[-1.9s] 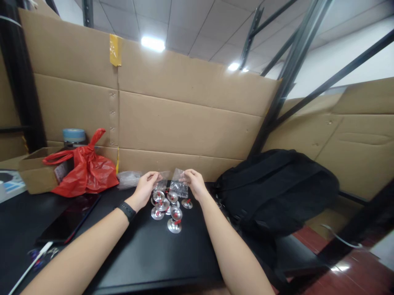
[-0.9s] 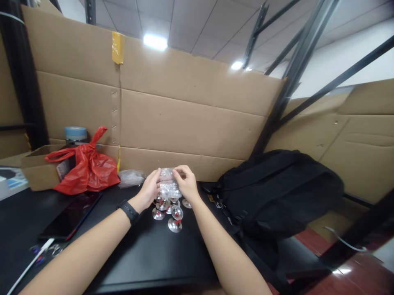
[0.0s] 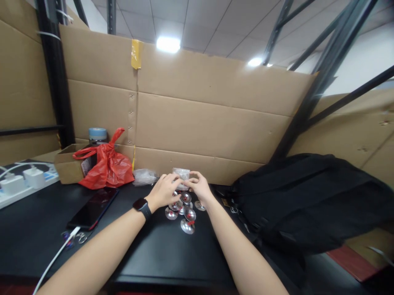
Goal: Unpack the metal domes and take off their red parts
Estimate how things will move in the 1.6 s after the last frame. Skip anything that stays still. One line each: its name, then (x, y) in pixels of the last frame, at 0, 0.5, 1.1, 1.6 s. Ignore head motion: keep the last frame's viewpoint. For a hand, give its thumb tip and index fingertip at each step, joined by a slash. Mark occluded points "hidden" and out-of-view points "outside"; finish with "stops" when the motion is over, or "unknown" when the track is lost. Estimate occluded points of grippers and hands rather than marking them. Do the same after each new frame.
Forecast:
clear plastic bag: (180, 176) (147, 170) (154, 178) (141, 177)
clear plastic bag: (182, 177) (149, 170) (156, 178) (143, 177)
black earbud case: hidden hidden (221, 186) (201, 181)
left hand: (179, 193)/(184, 184) (151, 177)/(155, 176) (155, 169)/(159, 170) (165, 175)/(170, 174)
right hand: (184, 182)/(189, 175) (188, 178)/(190, 173) (222, 188)/(220, 183) (197, 186)/(198, 175)

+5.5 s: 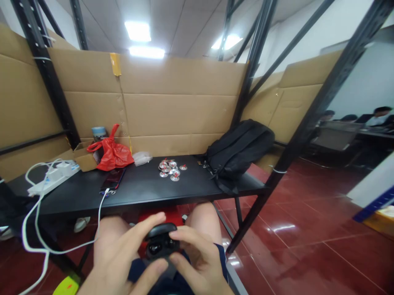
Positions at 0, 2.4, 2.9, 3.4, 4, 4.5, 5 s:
black earbud case: (161, 242) (172, 267) (176, 215) (193, 167) (191, 155) stops
right hand: (170, 260)/(165, 238) (167, 275)/(158, 267) (179, 213)/(174, 209) (194, 167)/(192, 165) (180, 165)/(181, 166) (184, 175)/(186, 174) (187, 167)/(187, 168)

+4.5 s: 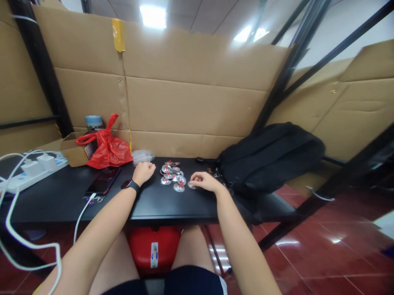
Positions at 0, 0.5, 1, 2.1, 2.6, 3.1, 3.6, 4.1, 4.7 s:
silver metal dome: (192, 185) (195, 177) (170, 158) (188, 164) hidden hidden hidden hidden hidden
silver metal dome: hidden hidden hidden (168, 169) (169, 168) (171, 163) (167, 167) (188, 159) (187, 164)
small red plastic part: hidden hidden hidden hidden hidden hidden (170, 165) (157, 163) (159, 167)
left hand: (154, 166)/(150, 174) (156, 173)/(155, 178) (168, 162)/(169, 160) (162, 163)/(164, 163) (170, 165)/(169, 165) (168, 160)/(170, 159) (169, 166)/(171, 165) (156, 161)/(156, 163) (158, 166)/(160, 167)
right hand: (190, 185)/(191, 184) (195, 175)/(194, 177) (171, 158)/(171, 159) (188, 167)/(190, 165) (174, 167)/(175, 165) (172, 168)/(177, 164) (172, 169)/(171, 160) (187, 163)/(186, 158) (185, 169)/(179, 166)

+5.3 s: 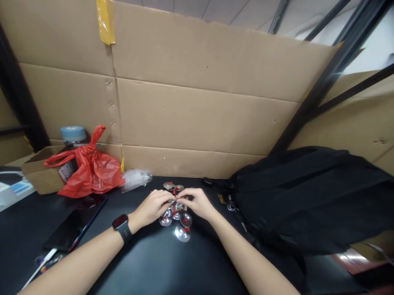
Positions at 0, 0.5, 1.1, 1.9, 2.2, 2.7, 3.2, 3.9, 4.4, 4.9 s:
silver metal dome: (174, 201) (184, 194) (193, 191) hidden hidden hidden hidden hidden hidden hidden
silver metal dome: hidden hidden (167, 197) (167, 198) (169, 196) (170, 199) (194, 191) hidden hidden hidden
silver metal dome: hidden hidden hidden hidden hidden hidden (160, 204) (166, 205) (171, 205) (193, 192)
small red plastic part: hidden hidden hidden hidden hidden (171, 193) (156, 193) hidden hidden hidden
small red plastic part: hidden hidden hidden hidden hidden hidden hidden hidden (171, 202) (155, 194)
left hand: (172, 204)/(176, 203) (163, 192)/(163, 195) (156, 192)/(160, 190) (167, 199)/(166, 201) (165, 193)/(165, 195) (169, 197)/(170, 195) (154, 191)/(156, 191) (159, 193)/(159, 197) (170, 201)/(172, 203) (155, 191)/(156, 192)
right hand: (176, 201)/(176, 200) (188, 189)/(186, 184) (196, 191)/(193, 190) (183, 197)/(179, 193) (175, 204)/(173, 190) (169, 207)/(168, 190) (192, 195)/(192, 188) (190, 196)/(187, 189) (170, 212)/(168, 194) (196, 187)/(192, 186)

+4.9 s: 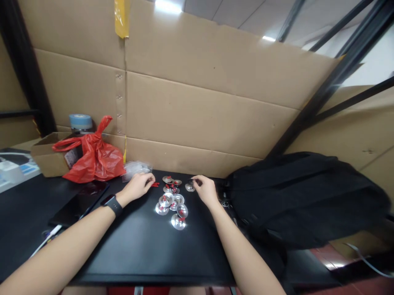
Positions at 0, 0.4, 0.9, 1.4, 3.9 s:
silver metal dome: (164, 201) (164, 201) (173, 194) (171, 188) (190, 188)
left hand: (155, 182)/(155, 184) (159, 194)/(163, 193) (169, 193)/(171, 194) (169, 188)/(170, 186) (148, 180)/(151, 180)
right hand: (194, 182)/(190, 181) (189, 191)/(186, 189) (167, 204)/(167, 192) (170, 197)/(171, 179) (190, 191)/(188, 183)

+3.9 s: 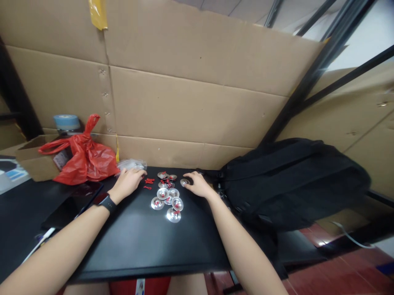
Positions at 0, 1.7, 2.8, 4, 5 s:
silver metal dome: (163, 193) (163, 193) (162, 175) (183, 173) hidden
left hand: (142, 177)/(146, 177) (151, 185)/(150, 178) (159, 182)/(161, 178) (148, 180)/(149, 180) (149, 185)/(152, 183)
right hand: (185, 185)/(183, 177) (165, 186)/(155, 181) (161, 174)/(161, 174) (180, 179)/(180, 172) (162, 188)/(157, 189)

